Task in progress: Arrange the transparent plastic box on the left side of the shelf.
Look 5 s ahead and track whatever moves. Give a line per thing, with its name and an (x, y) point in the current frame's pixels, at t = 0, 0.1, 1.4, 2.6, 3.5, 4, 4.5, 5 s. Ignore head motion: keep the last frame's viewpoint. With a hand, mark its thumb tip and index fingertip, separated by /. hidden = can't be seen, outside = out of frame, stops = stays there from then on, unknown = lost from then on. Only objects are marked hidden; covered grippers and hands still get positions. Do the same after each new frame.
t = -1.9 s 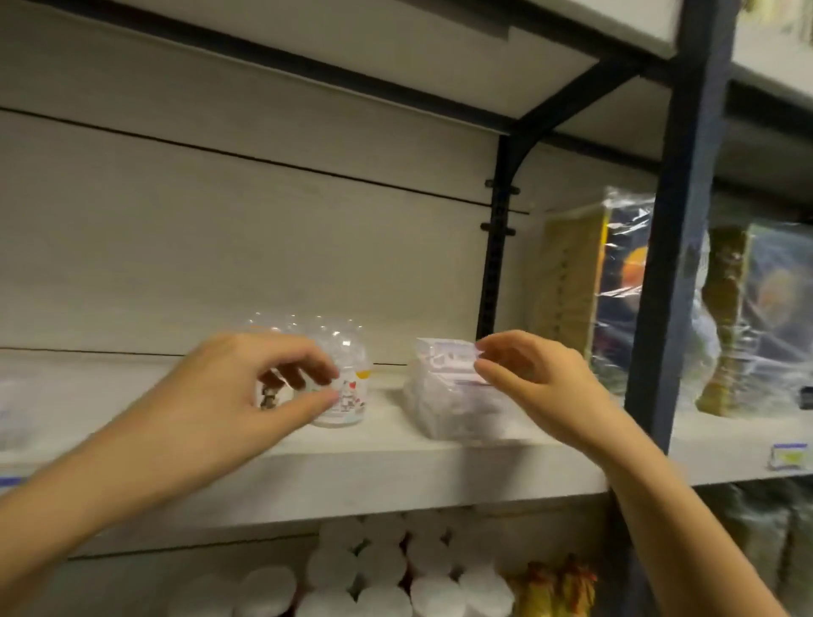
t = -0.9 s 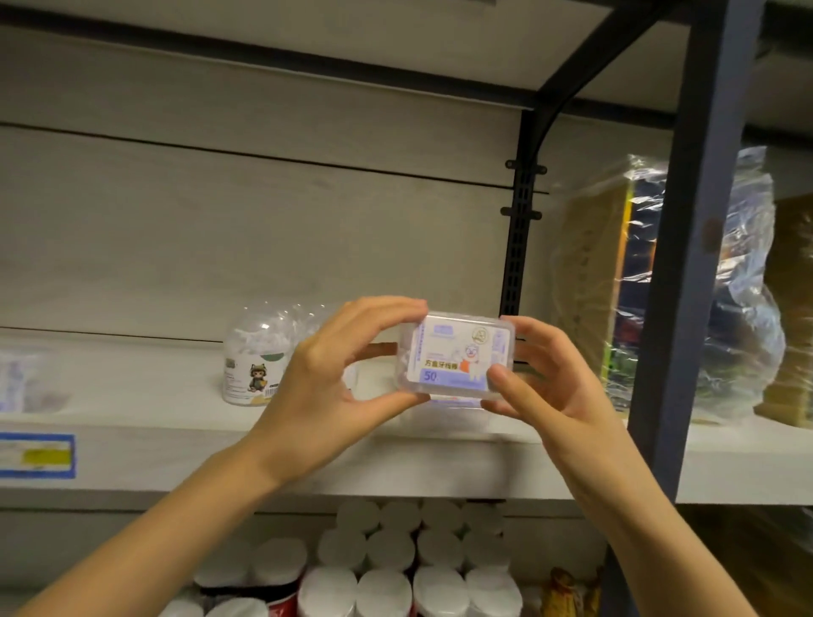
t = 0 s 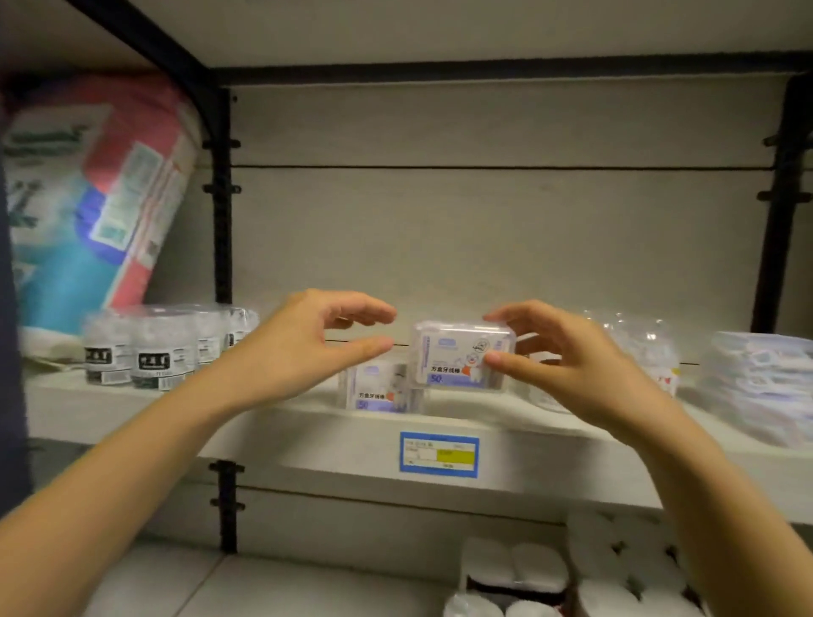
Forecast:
clear floss box with purple label: (381, 387) (381, 387) (396, 360) (403, 360) stops
clear floss box with purple label: (462, 356) (481, 361) (465, 365) (457, 365) stops
clear floss box with purple label: (775, 422) (775, 422) (775, 422) (809, 425) (724, 399) (397, 346) (389, 367) (403, 367)
left hand: (397, 340)/(410, 311) (373, 352)/(387, 316) (383, 354)/(395, 337) outside/(772, 423) (703, 396)/(684, 343) (369, 337)/(372, 310) (362, 366)/(369, 341) (380, 346)/(387, 333)
right hand: (486, 356)/(483, 322) (503, 363)/(501, 333) (476, 364)/(477, 348) outside (792, 403)/(749, 356) (423, 327)/(430, 304) (415, 360)/(423, 345) (450, 360)/(447, 342)

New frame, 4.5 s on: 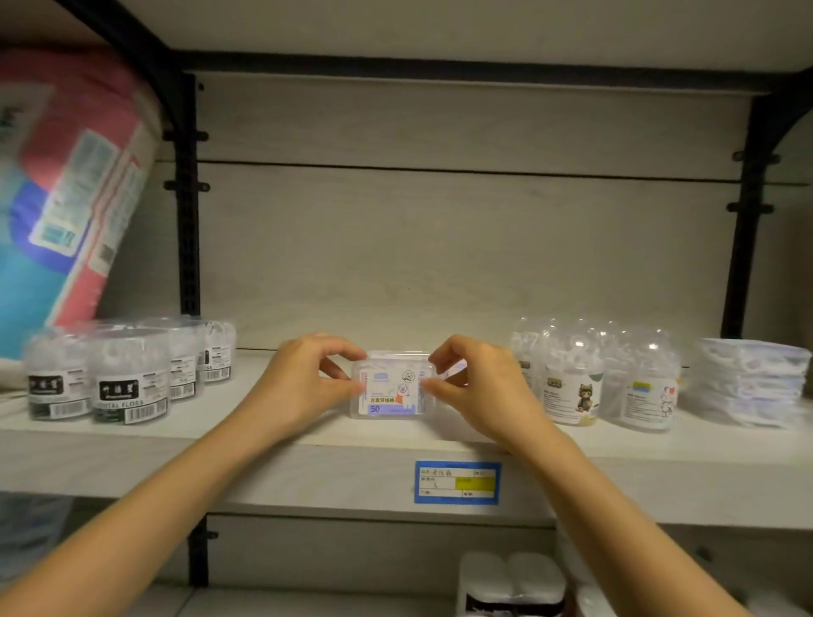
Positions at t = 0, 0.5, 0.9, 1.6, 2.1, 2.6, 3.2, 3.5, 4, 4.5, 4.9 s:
clear floss box with purple label: (755, 355) (755, 355) (755, 355) (741, 355) outside (761, 379) (496, 382) (493, 401) (476, 387) stops
left hand: (362, 385)/(368, 358) (386, 366)/(394, 351) (596, 391)/(618, 397) (723, 325)/(708, 365) outside (729, 383)/(710, 334) (467, 365)/(462, 336) (468, 381)/(468, 343) (384, 381)/(399, 352) (544, 387)/(533, 383) outside/(806, 359)
right hand: (420, 378)/(426, 361) (462, 378)/(456, 359) (677, 413)/(665, 399) (776, 333)/(762, 370) outside (805, 385)/(787, 341) (529, 374)/(529, 338) (511, 396)/(501, 357) (486, 385)/(478, 356) (638, 402)/(622, 400) outside

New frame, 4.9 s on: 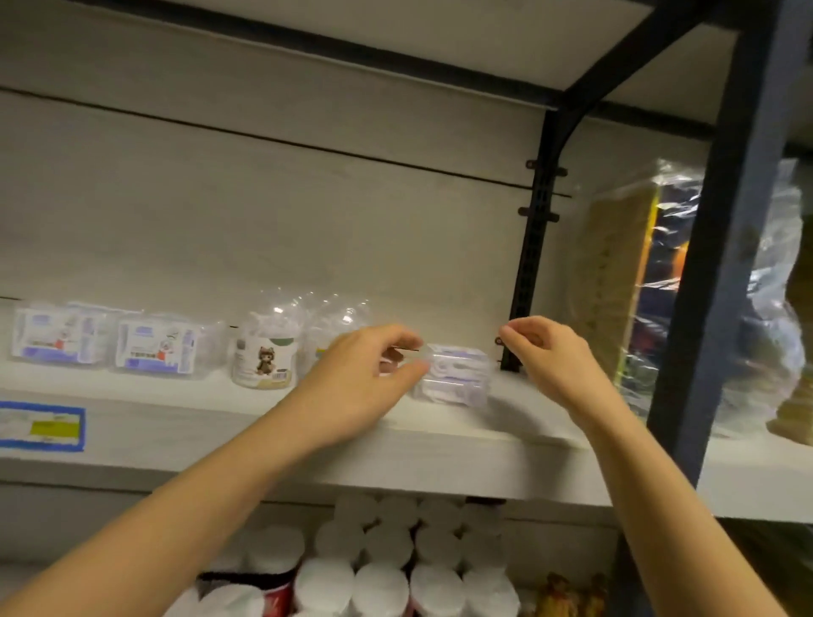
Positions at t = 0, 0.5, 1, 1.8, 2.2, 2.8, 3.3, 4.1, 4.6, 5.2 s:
clear floss box with purple label: (453, 364) (456, 355) (476, 342) (37, 252) (7, 346) (1, 337) (13, 340) stops
clear floss box with purple label: (451, 391) (451, 391) (451, 391) (451, 391) (451, 391) (451, 391) (451, 391) (470, 365) (424, 394) (108, 318)
left hand: (431, 354)/(435, 334) (431, 343)/(427, 367) (441, 347)/(438, 314) outside outside outside (288, 388)/(304, 392) (435, 355)/(442, 333) (387, 396)/(389, 345) (44, 294)/(76, 269)
right hand: (500, 326)/(501, 338) (482, 350)/(479, 379) (512, 358)/(510, 328) (71, 256)/(103, 224) (21, 337)/(55, 316) (26, 347)/(69, 287) (433, 355)/(428, 345) (472, 402)/(497, 330) (460, 403)/(458, 355) (113, 319)/(152, 286)

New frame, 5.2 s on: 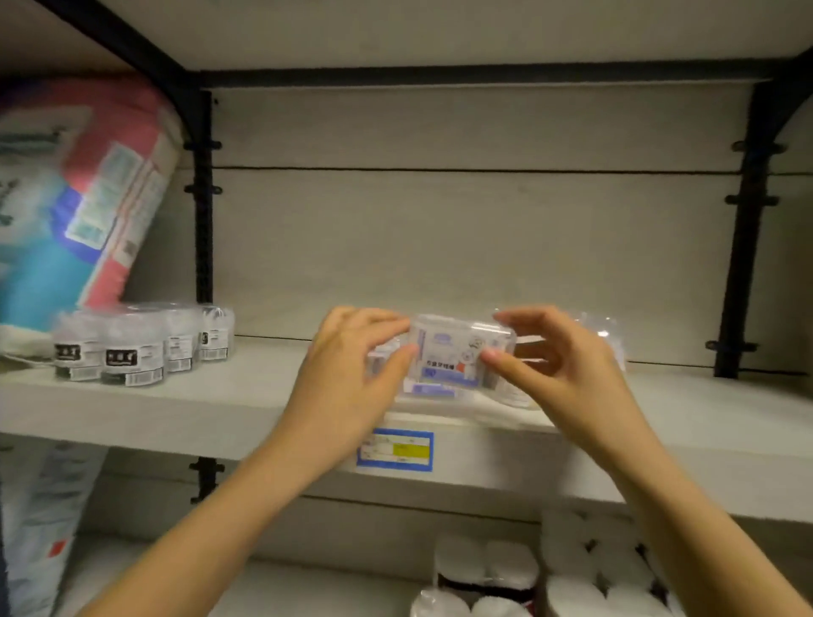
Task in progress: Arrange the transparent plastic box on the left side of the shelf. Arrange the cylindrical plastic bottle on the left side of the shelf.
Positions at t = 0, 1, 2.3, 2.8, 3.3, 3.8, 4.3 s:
clear floss box with purple label: (382, 366) (343, 375) (333, 376) (344, 380) (353, 382) (349, 380) (358, 395)
clear floss box with purple label: (460, 352) (432, 381) (445, 386) (442, 389) stops
left hand: (415, 335)/(418, 312) (343, 369)/(346, 327) (335, 383)/(375, 345) (343, 331)/(358, 351) (349, 342)/(364, 337) (355, 332)/(371, 343) (474, 293)/(486, 283)
right hand: (480, 354)/(489, 321) (454, 376)/(453, 341) (442, 402)/(433, 355) (449, 323)/(452, 315) (449, 336)/(442, 348) (442, 325)/(437, 328) (636, 312)/(621, 295)

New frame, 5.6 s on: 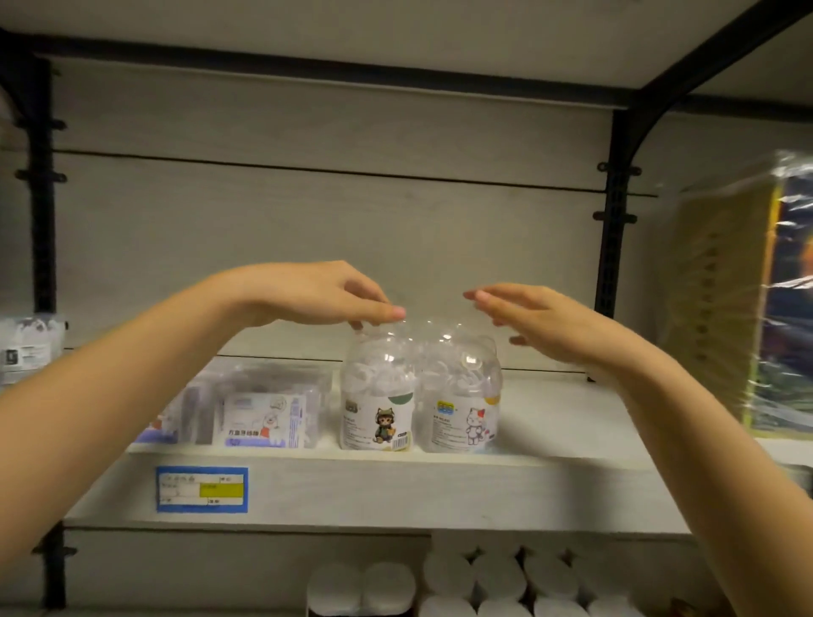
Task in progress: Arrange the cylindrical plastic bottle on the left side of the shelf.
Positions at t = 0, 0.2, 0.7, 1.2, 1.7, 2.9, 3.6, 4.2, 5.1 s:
clear domed bottle with dark cartoon cat: (380, 396) (380, 396) (380, 396) (377, 395) (363, 398) hidden (355, 397) stops
clear domed bottle with white cartoon cat: (462, 398) (462, 398) (462, 398) (463, 399) (450, 397) hidden hidden hidden (426, 396)
cylindrical floss jar with black label: hidden hidden hidden hidden hidden outside outside outside (70, 369)
cylindrical floss jar with black label: outside outside outside outside outside outside outside (8, 304) (130, 372)
left hand: (409, 316)/(399, 325) (401, 313)/(397, 297) (393, 339)/(400, 326) (423, 314)/(420, 318) (404, 326)/(405, 316) outside outside outside (59, 341)/(93, 318)
right hand: (471, 295)/(457, 293) (443, 312)/(436, 296) (438, 335)/(425, 323) (459, 298)/(442, 306) (443, 308)/(433, 313) outside outside outside/(35, 232) (89, 338)/(134, 323)

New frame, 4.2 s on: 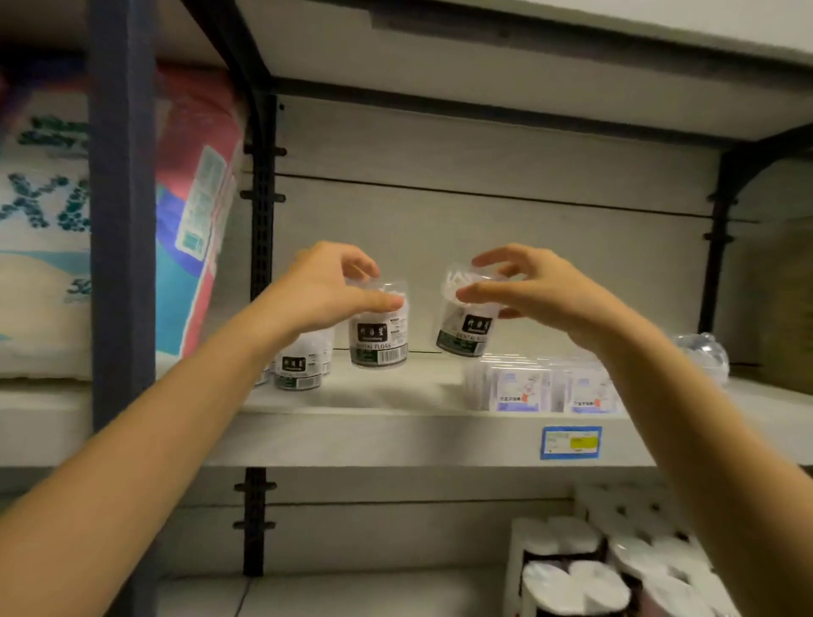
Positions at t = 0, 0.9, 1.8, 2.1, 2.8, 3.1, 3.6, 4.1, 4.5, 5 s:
cylindrical floss jar with black label: (379, 324) (387, 362) (392, 361) (392, 361) (392, 361) (392, 361) hidden hidden hidden hidden
cylindrical floss jar with black label: (467, 313) (439, 363) (440, 359) (440, 359) (440, 359) (440, 359) (440, 359) hidden hidden hidden
cylindrical floss jar with black label: (244, 363) (244, 363) (244, 363) (244, 363) (247, 350) (246, 338) (320, 332) (393, 367) (400, 372) (401, 369)
cylindrical floss jar with black label: (300, 359) (300, 359) (300, 359) (300, 359) (298, 349) (304, 344) (396, 338) (447, 367) stops
left hand: (407, 296)/(387, 272) (406, 339)/(399, 321) (297, 274)/(308, 278) (250, 308)/(254, 292) (265, 318)/(244, 291) (275, 299)/(258, 279) (354, 294)/(328, 268) (420, 340)/(392, 321) (406, 355)/(406, 326) (389, 333)/(380, 306)
right hand: (459, 290)/(466, 261) (430, 337)/(427, 325) (407, 293)/(397, 296) (301, 322)/(308, 301) (280, 333)/(296, 305) (283, 323)/(293, 296) (386, 316)/(387, 286) (434, 353)/(432, 321) (442, 351)/(439, 330) (433, 335)/(429, 312)

